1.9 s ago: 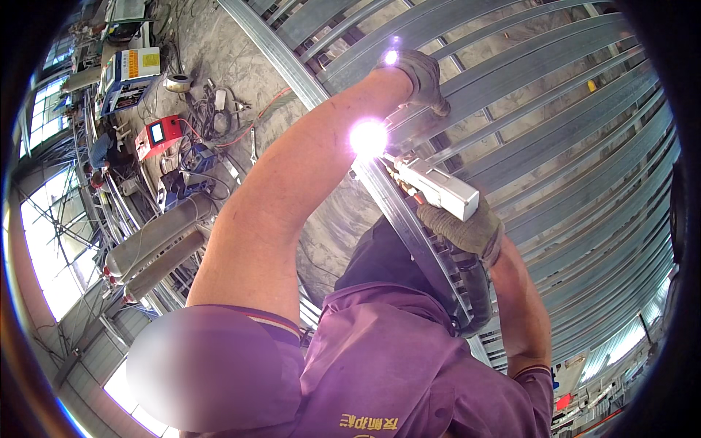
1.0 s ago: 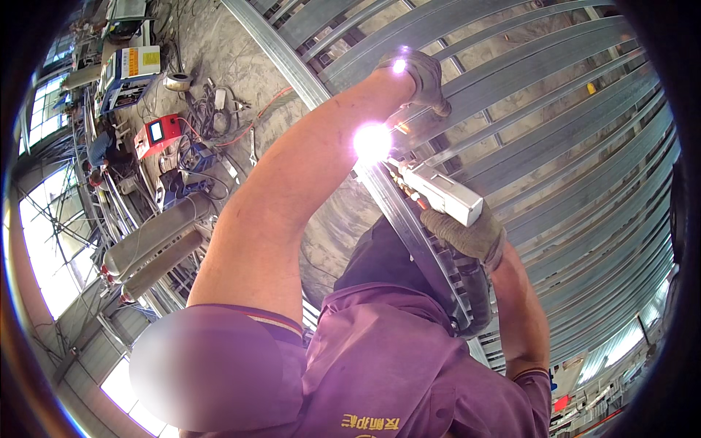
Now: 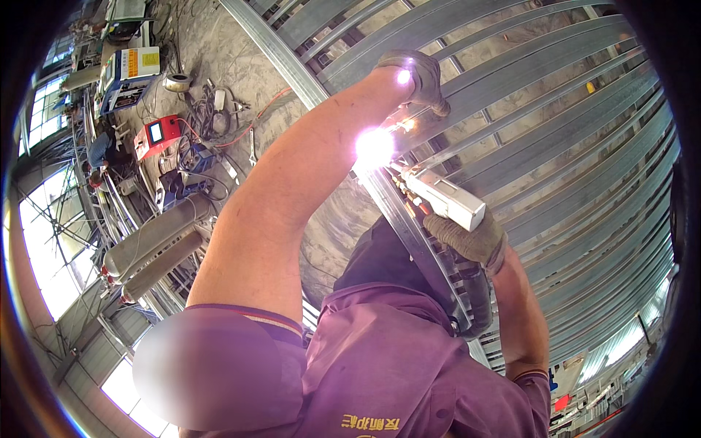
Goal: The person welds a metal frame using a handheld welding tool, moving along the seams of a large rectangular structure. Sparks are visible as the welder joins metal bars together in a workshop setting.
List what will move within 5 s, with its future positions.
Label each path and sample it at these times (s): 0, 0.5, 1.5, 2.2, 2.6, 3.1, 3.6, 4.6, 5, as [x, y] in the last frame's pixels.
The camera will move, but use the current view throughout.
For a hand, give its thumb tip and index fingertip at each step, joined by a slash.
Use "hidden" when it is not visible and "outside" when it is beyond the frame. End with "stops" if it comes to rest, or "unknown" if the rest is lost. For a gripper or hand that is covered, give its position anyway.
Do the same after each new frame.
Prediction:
white handheld laser welding gun: [446, 197] [447, 200] [450, 205] [453, 210] [454, 217] [448, 187] [438, 190] [453, 220] [449, 232]
left hand: [445, 114]/[421, 99] [444, 113]/[421, 98] [445, 112]/[420, 96] [446, 116]/[417, 96] [445, 116]/[416, 94] [375, 29]/[354, 23] [332, 48]/[309, 36] stops
right hand: [428, 221]/[426, 195] [427, 225]/[427, 200] [430, 232]/[430, 205] [434, 234]/[432, 212] [437, 241]/[438, 220] [428, 215]/[430, 193] [420, 220]/[425, 194] [432, 240]/[439, 225] [426, 243]/[434, 232]

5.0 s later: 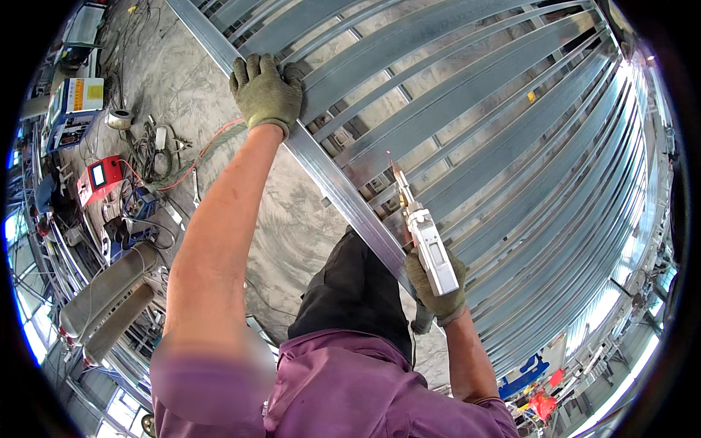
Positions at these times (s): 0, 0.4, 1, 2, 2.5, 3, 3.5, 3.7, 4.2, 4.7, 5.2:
white handheld laser welding gun: [429, 247] [424, 248] [421, 248] [431, 242] [448, 239] [446, 219] [411, 168] [404, 166] [392, 169] stops
left hand: [292, 66]/[272, 58] [290, 66]/[272, 57] [291, 64]/[272, 57] [300, 75]/[274, 61] [351, 102]/[336, 107] [369, 111]/[358, 113] [362, 119]/[340, 114] [364, 118]/[341, 108] [361, 113]/[343, 116] [369, 113]/[345, 109] [369, 111]/[344, 105]
right hand: [408, 263]/[414, 250] [404, 263]/[411, 248] [402, 262]/[409, 248] [409, 261]/[412, 250] [423, 264]/[430, 250] [427, 252]/[431, 229] [401, 201]/[395, 177] [394, 199]/[386, 171] [381, 198]/[375, 170] [378, 198]/[372, 178] [379, 200]/[373, 179]

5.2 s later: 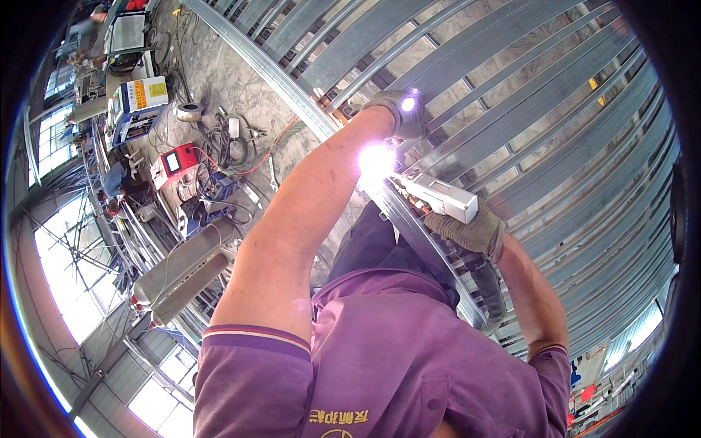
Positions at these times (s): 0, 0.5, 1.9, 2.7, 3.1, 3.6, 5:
white handheld laser welding gun: [440, 197] [441, 199] [452, 218] [445, 208] [441, 194] [440, 197] [451, 186]
left hand: [426, 132]/[404, 122] [427, 132]/[404, 123] [423, 131]/[406, 127] [404, 98]/[388, 85] [405, 106]/[391, 90] [389, 63]/[371, 58] [385, 81]/[377, 76]
right hand: [428, 222]/[427, 198] [428, 224]/[429, 202] [438, 243]/[442, 221] [428, 235]/[434, 217] [425, 220]/[431, 203] [420, 222]/[426, 206] [432, 212]/[436, 191]

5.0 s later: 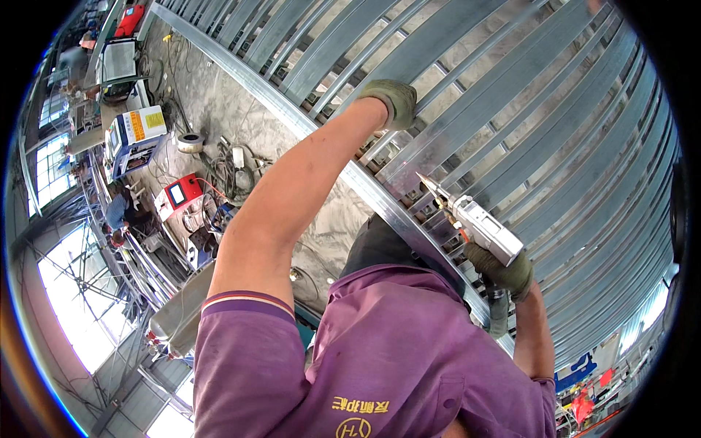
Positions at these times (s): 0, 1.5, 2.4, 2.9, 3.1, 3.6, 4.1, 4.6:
white handheld laser welding gun: [483, 228] [449, 192] [434, 195] [434, 196] [433, 196] [435, 196] stops
left hand: [411, 120]/[400, 112] [414, 132]/[399, 129] [417, 126]/[405, 120] [422, 127]/[407, 118] [422, 127]/[407, 118] [425, 128]/[408, 119] [423, 125]/[408, 119] [420, 123]/[405, 117]
right hand: [468, 254]/[469, 232] [433, 219]/[429, 192] [423, 221]/[421, 199] [422, 225]/[421, 199] [423, 226]/[421, 202] [423, 225]/[421, 200] [425, 223]/[424, 204] [428, 225]/[429, 208]

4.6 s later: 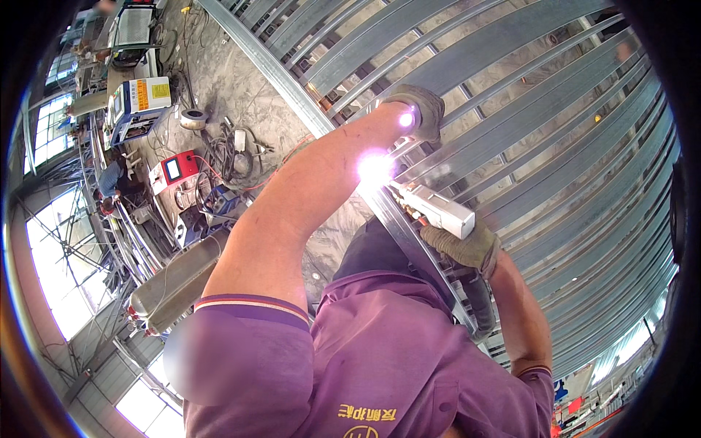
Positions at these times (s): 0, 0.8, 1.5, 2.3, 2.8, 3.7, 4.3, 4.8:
left hand: [431, 134]/[416, 125] [424, 133]/[412, 125] [423, 137]/[411, 131] [435, 138]/[420, 131] [434, 137]/[425, 126] [430, 139]/[421, 127] [431, 131]/[417, 122] [402, 103]/[384, 86]

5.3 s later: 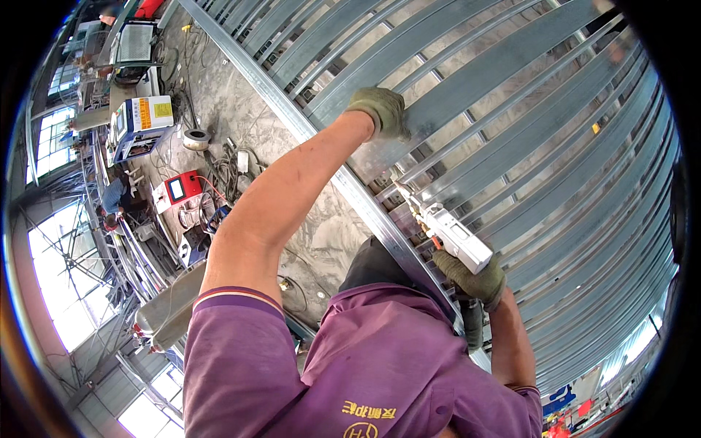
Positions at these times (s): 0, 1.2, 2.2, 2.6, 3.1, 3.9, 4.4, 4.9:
white handheld laser welding gun: [453, 237] [419, 190] [416, 191] [417, 192] [419, 193] [421, 195] [424, 198] [426, 200]
right hand: [438, 262]/[440, 243] [402, 215]/[403, 192] [401, 217]/[400, 197] [402, 218]/[400, 197] [404, 219]/[399, 194] [403, 218]/[402, 195] [409, 223]/[407, 202] [411, 225]/[409, 200]

